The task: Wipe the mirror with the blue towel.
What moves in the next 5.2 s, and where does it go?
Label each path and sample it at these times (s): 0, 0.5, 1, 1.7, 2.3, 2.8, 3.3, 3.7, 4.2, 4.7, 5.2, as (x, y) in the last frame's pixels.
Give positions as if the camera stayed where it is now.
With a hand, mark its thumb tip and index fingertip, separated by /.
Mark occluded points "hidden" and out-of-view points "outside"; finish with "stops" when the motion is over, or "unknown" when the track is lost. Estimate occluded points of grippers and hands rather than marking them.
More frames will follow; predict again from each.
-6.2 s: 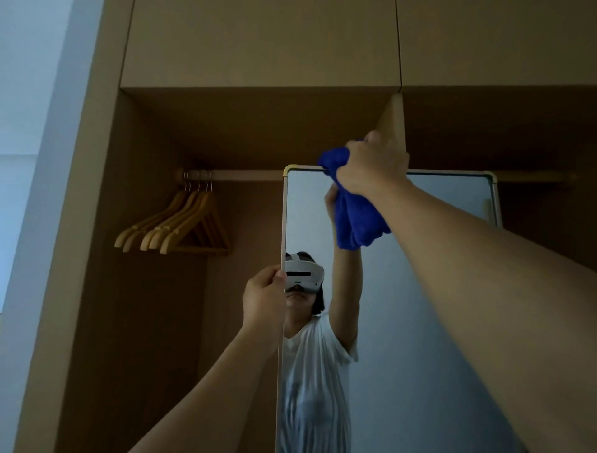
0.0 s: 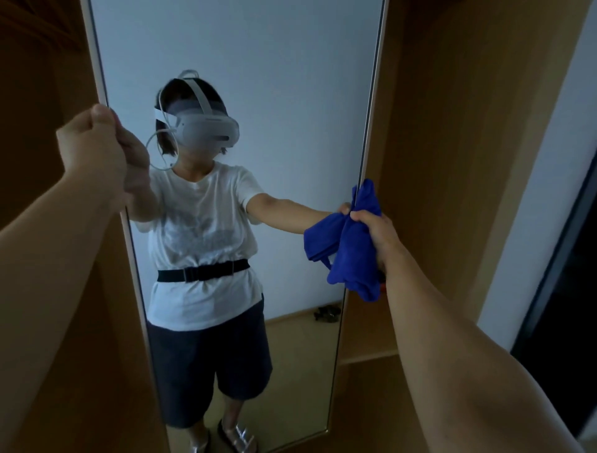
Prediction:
blue towel: (360, 245) (359, 287) (350, 345) (344, 399) (340, 450) outside outside outside outside outside outside
right hand: (346, 218)/(347, 211) (343, 264)/(341, 255) (336, 320)/(338, 308) (332, 375)/(337, 358) (329, 426)/(329, 407) (326, 444)/(332, 423) (308, 450)/(303, 441) outside/(305, 438) outside outside outside

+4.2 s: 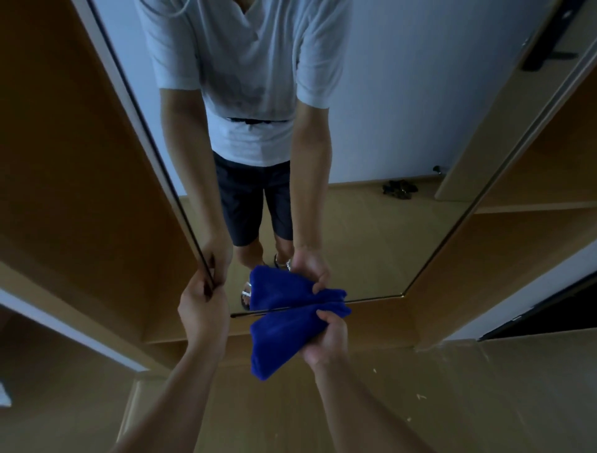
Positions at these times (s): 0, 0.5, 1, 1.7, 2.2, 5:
blue towel: (289, 334) (261, 378) (263, 383) (269, 340) (272, 336) hidden
left hand: (217, 283)/(226, 274) (231, 338)/(234, 335) (248, 358)/(246, 361) (247, 329)/(264, 321) (262, 324)/(261, 314) unknown
right hand: (309, 315)/(313, 297) (267, 353)/(267, 353) (284, 342)/(288, 339) (299, 318)/(290, 303) (300, 312)/(294, 300) unknown

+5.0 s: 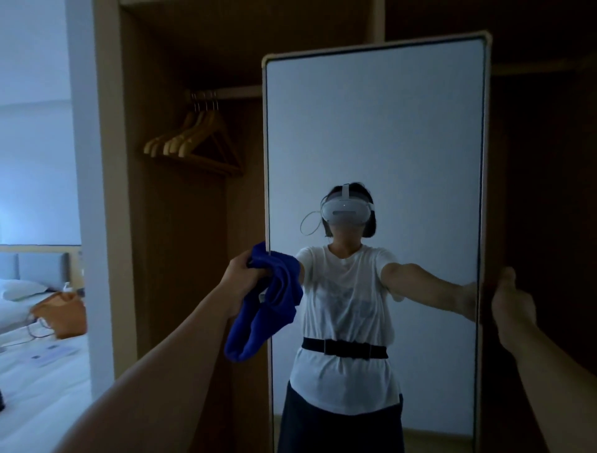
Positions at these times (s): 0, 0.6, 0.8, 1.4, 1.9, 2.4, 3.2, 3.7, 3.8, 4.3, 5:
blue towel: (258, 301) (258, 229) (259, 207) (266, 137) (265, 171) (268, 242) (269, 141) (277, 151) (280, 173) (270, 244) (327, 338)
left hand: (269, 273)/(272, 259) (269, 195)/(263, 183) (267, 174)/(265, 162) (263, 105)/(265, 96) (264, 133)/(265, 127) (271, 215)/(273, 202) (271, 108)/(271, 98) (275, 120)/(274, 110) (275, 146)/(272, 136) (256, 197)/(241, 188) (320, 305)/(312, 290)
right hand: (495, 265)/(491, 283) (494, 229)/(482, 249) (492, 231)/(481, 252) (484, 234)/(472, 252) (487, 233)/(480, 248) (486, 232)/(478, 246) (472, 235)/(461, 251) (477, 233)/(468, 249) (477, 233)/(471, 249) (328, 202)/(328, 216) (315, 257)/(321, 261)

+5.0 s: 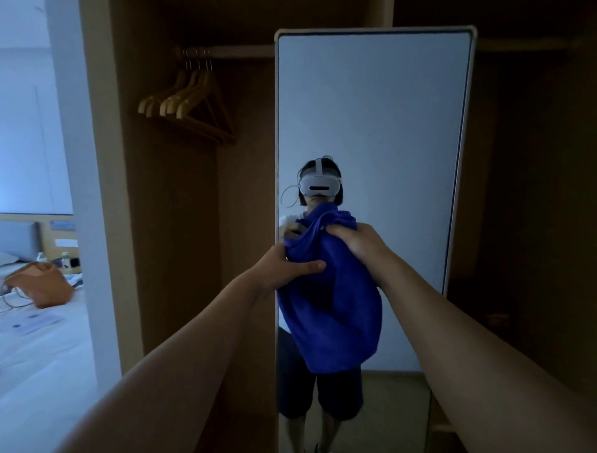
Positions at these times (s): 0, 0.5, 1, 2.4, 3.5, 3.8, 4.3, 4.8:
blue towel: (331, 294) (346, 325) (309, 317) (317, 286) (348, 101) (322, 72) (288, 65) (290, 76)
left hand: (327, 264)/(317, 251) (316, 274)/(317, 255) (330, 258)/(312, 240) (310, 256)/(317, 307) (259, 152)/(275, 161) (274, 156)/(280, 170) (274, 160)/(287, 168) (272, 159)/(284, 164)
right hand: (321, 221)/(325, 226) (346, 236)/(346, 233) (334, 264)/(311, 245) (328, 265)/(335, 264) (338, 109)/(361, 83) (320, 88)/(333, 42) (288, 99)/(285, 59) (289, 107)/(281, 71)

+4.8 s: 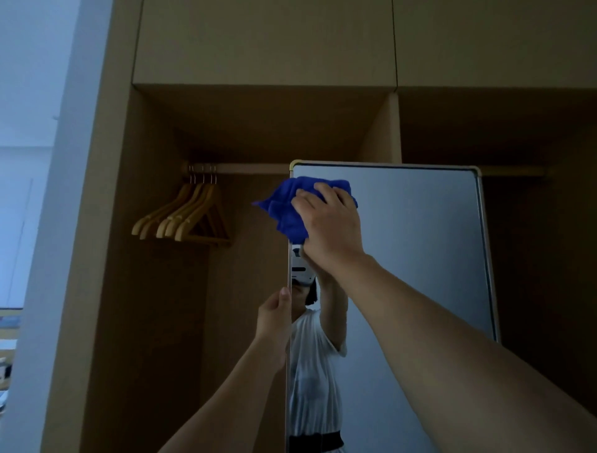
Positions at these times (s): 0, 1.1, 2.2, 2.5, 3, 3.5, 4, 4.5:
blue towel: (306, 205) (331, 184) (420, 201) (372, 206) (305, 222) (342, 255) (430, 242) (463, 242)
left hand: (282, 287)/(297, 295) (282, 288)/(297, 308) (278, 288)/(292, 308) (282, 287)/(295, 307) (282, 288)/(298, 303) (284, 294)/(298, 309) (279, 293)/(290, 311) (282, 319)/(293, 334)
right hand: (304, 235)/(297, 202) (330, 204)/(326, 168) (400, 221)/(418, 193) (353, 237)/(368, 199) (303, 251)/(299, 215) (341, 287)/(338, 254) (417, 266)/(428, 230) (448, 263)/(474, 230)

